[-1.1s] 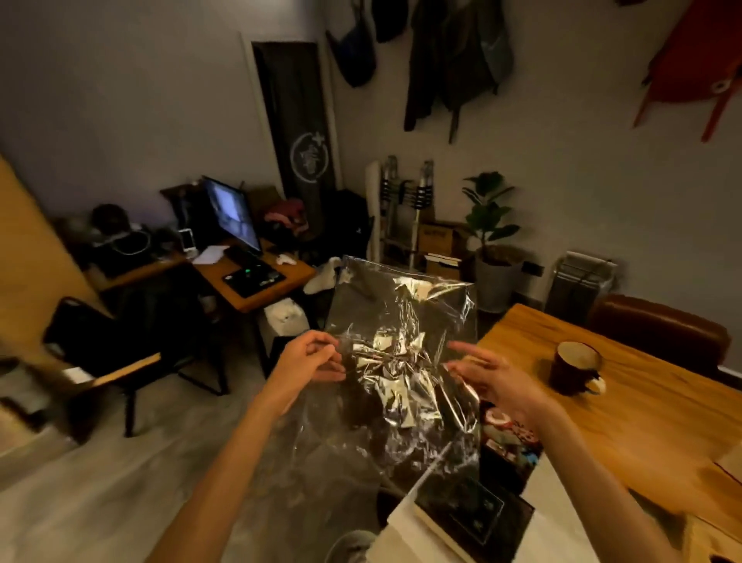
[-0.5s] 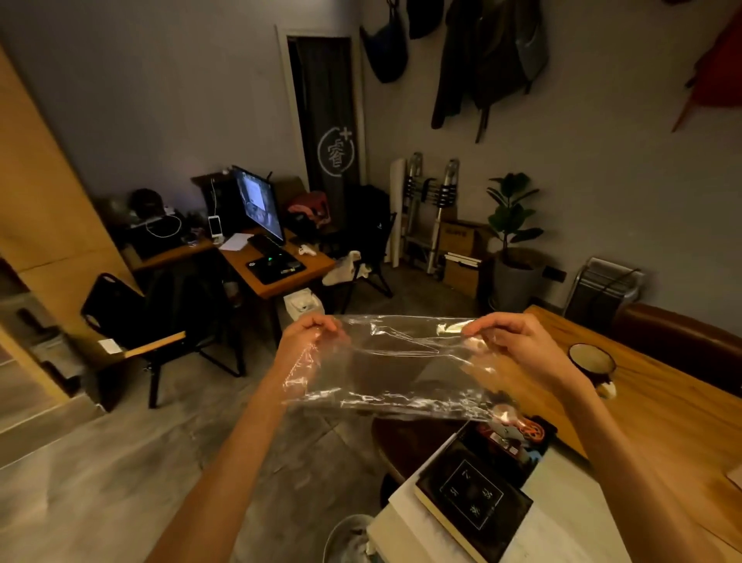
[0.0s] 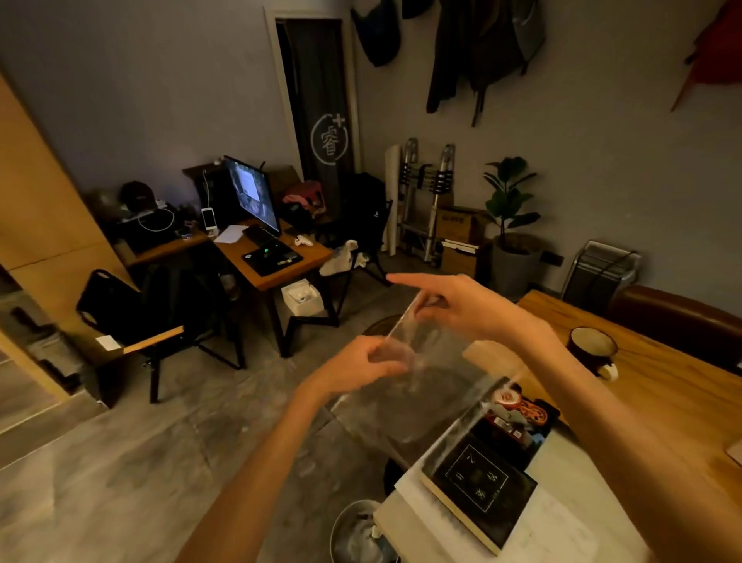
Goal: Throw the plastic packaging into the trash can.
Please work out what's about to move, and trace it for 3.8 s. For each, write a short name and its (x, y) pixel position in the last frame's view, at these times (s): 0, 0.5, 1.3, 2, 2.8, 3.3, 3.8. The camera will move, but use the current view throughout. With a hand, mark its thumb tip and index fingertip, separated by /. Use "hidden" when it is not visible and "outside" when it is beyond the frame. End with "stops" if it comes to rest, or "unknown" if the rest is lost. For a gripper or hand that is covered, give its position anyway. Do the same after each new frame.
clear plastic packaging bag: (423, 383) (418, 361) (440, 385) (352, 438) (273, 457) (323, 493) (373, 519)
left hand: (408, 364)/(415, 353) (378, 337)/(386, 334) (385, 360)/(398, 350) (336, 446)/(333, 433) (233, 451)/(244, 440) (278, 462)/(291, 451) (340, 525)/(337, 508)
right hand: (417, 312)/(388, 270) (452, 360)/(443, 346) (484, 353)/(467, 345) (410, 370)/(407, 356) (305, 441)/(295, 433) (322, 487)/(329, 477) (363, 539)/(371, 508)

